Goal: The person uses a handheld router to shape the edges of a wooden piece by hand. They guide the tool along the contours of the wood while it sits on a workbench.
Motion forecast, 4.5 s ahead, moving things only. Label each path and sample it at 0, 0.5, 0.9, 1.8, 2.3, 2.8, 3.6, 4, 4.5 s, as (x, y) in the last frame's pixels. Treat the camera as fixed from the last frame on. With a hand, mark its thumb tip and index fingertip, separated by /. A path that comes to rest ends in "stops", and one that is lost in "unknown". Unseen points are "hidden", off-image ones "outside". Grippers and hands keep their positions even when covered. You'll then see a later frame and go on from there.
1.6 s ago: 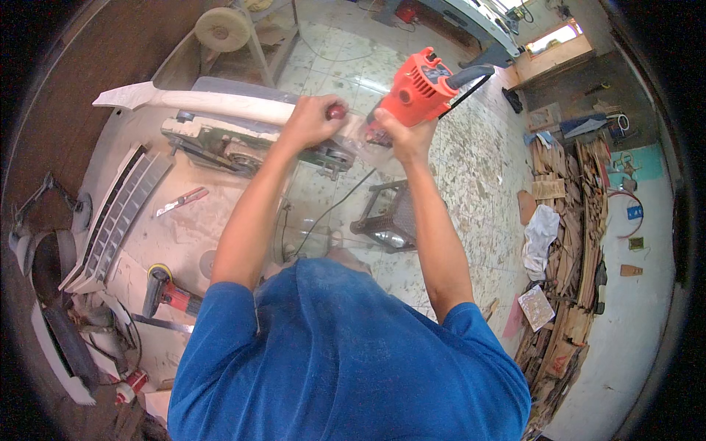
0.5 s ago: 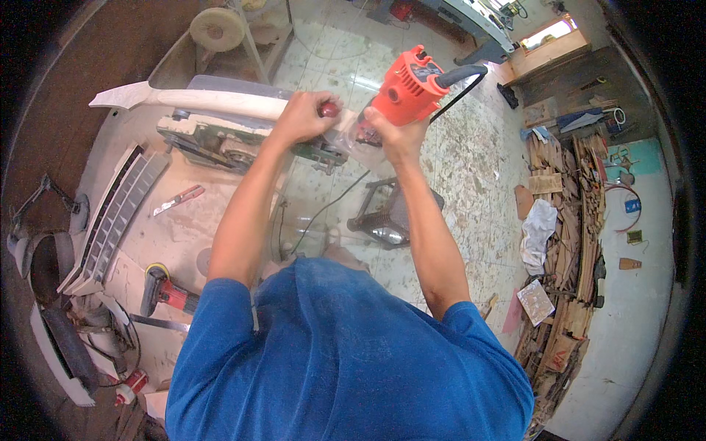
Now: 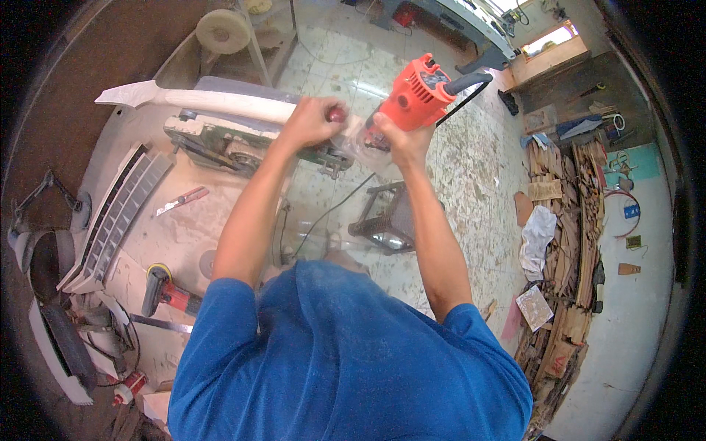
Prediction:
orange handheld router: (415, 100) (414, 98) (412, 93) (408, 88) (409, 89) (409, 95) (408, 99) (410, 94) (409, 82)
left hand: (342, 124)/(341, 112) (342, 120)/(342, 111) (342, 118)/(341, 107) (340, 114)/(339, 104) (341, 116)/(339, 106) (342, 120)/(339, 106) (340, 120)/(339, 111) (343, 120)/(338, 109) (346, 110)/(340, 99)
right hand: (376, 115)/(392, 102) (377, 112)/(394, 98) (377, 108)/(393, 95) (377, 104)/(389, 90) (375, 108)/(390, 88) (377, 110)/(391, 94) (373, 117)/(387, 102) (376, 111)/(391, 96) (378, 98)/(389, 83)

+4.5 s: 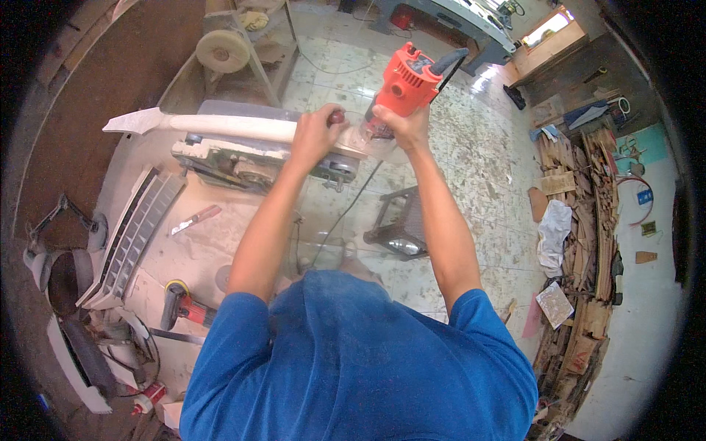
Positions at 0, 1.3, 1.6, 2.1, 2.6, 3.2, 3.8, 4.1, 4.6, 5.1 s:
orange handheld router: (405, 89) (405, 102) (405, 107) (402, 108) (402, 101) (396, 87) (392, 83) stops
left hand: (346, 122)/(340, 112) (342, 132)/(339, 120) (342, 134)/(340, 122) (340, 136)/(340, 122) (342, 133)/(338, 120) (339, 124)/(334, 113) stops
right hand: (375, 109)/(385, 92) (371, 123)/(383, 107) (370, 127)/(383, 115) (366, 129)/(382, 115) (370, 123)/(382, 110) (370, 110)/(379, 97) (369, 106)/(378, 92) stops

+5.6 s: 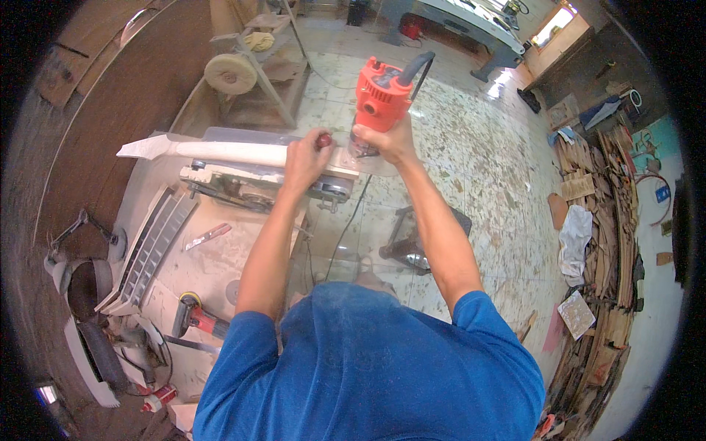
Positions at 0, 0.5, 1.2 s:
orange handheld router: (381, 103) (386, 111) (389, 124)
right hand: (355, 128)/(364, 112) (354, 137)/(367, 123) (354, 143)/(370, 129)

